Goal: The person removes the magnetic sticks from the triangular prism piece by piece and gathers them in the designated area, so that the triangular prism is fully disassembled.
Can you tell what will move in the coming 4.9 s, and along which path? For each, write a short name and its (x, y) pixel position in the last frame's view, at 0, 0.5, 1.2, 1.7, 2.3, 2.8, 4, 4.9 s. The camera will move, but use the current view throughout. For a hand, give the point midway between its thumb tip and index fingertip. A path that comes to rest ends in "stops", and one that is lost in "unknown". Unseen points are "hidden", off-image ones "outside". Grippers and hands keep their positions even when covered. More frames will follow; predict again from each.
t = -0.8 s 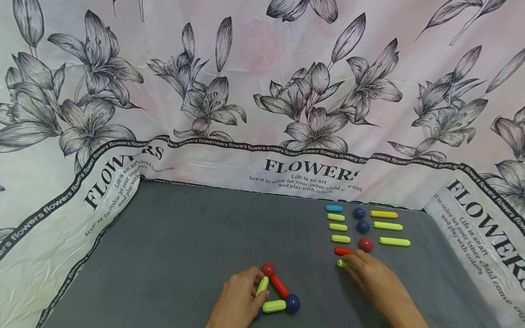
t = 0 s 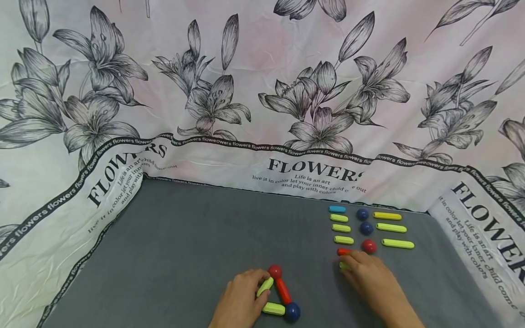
red magnetic ball: (275, 272) (284, 280) (282, 281) hidden hidden (329, 262) (375, 265) (376, 265)
short red magnetic stick: (283, 292) (283, 302) (282, 302) (282, 301) (282, 300) (283, 300) (283, 299) (285, 296)
dark blue magnetic ball: (292, 312) (281, 323) (281, 322) (281, 323) (281, 322) (283, 322) (285, 321) (288, 318)
right hand: (342, 268) (294, 280) (283, 283) (283, 284) (290, 280) (324, 263) (372, 267) (369, 266)

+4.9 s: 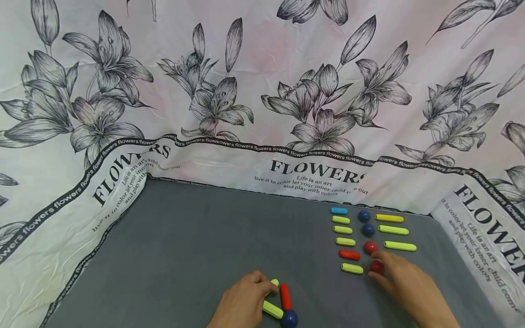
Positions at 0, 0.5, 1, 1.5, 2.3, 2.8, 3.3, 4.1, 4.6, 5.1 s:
short red magnetic stick: (286, 297) (286, 296) hidden hidden hidden (340, 285) (351, 283) (352, 285) stops
dark blue magnetic ball: hidden hidden (257, 303) (260, 302) (261, 302) hidden hidden hidden (257, 292) (260, 287)
dark blue magnetic ball: (290, 319) (288, 321) (290, 314) (293, 312) (294, 308) (293, 308) (294, 308) (292, 316) (288, 324) outside
right hand: (371, 268) (294, 320) (297, 312) (302, 310) (316, 303) (340, 292) (352, 291) (353, 292) (333, 284) (291, 286)

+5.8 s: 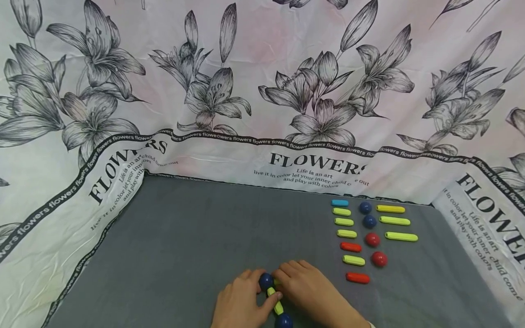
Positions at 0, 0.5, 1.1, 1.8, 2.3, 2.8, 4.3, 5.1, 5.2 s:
short lime-green magnetic stick: (277, 282) (279, 280) (298, 283) (345, 277) (356, 288) (358, 294) (363, 293) stops
short lime-green magnetic stick: (275, 302) (275, 300) (265, 292) (262, 290) (261, 289) (264, 289) stops
dark blue magnetic ball: (266, 281) (269, 279) (272, 277) (272, 278) (274, 278) (278, 281) (284, 289) hidden hidden
left hand: (279, 283) (280, 282) (274, 282) (271, 287) (272, 288) (276, 289) (276, 293) stops
right hand: (280, 283) (282, 281) (299, 285) (343, 285) (356, 298) (360, 303) (288, 291) (278, 294) (278, 294)

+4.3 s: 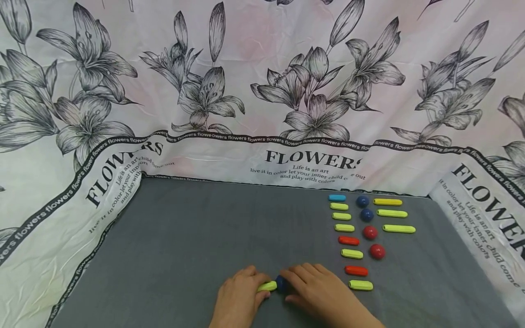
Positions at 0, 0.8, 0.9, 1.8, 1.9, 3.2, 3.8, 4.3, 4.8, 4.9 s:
dark blue magnetic ball: (282, 284) hidden hidden hidden (312, 280) (381, 272) stops
right hand: (287, 286) (277, 289) (277, 289) (296, 288) (308, 284) (374, 274) (379, 272) (378, 271) (321, 277) (307, 283)

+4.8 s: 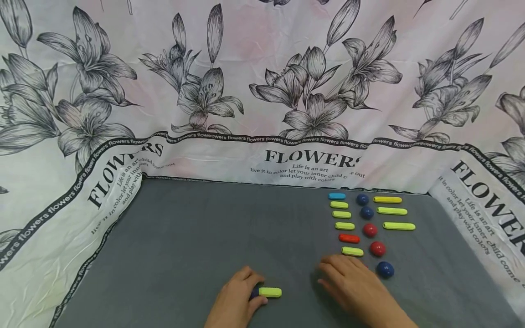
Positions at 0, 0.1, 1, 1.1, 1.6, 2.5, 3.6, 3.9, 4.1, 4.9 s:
short lime-green magnetic stick: (270, 292) (270, 293) (268, 294) (269, 294) (277, 290) (353, 287) (363, 300) stops
left hand: (272, 292) (269, 293) (268, 292) (268, 292) (274, 291) (273, 290) (274, 290) (275, 289) (276, 288) (260, 273)
right hand: (322, 275) (307, 281) (271, 297) (271, 297) (281, 292) (350, 290) (361, 307) (359, 305) (352, 298) (293, 296)

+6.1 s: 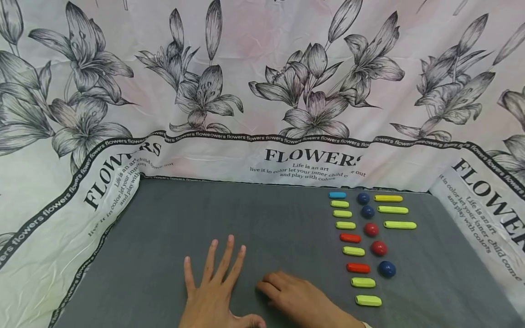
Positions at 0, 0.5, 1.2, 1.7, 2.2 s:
dark blue magnetic ball: hidden hidden (372, 280) (391, 286) (395, 293)
right hand: (267, 298) (285, 297) (366, 283) (386, 290) (389, 296)

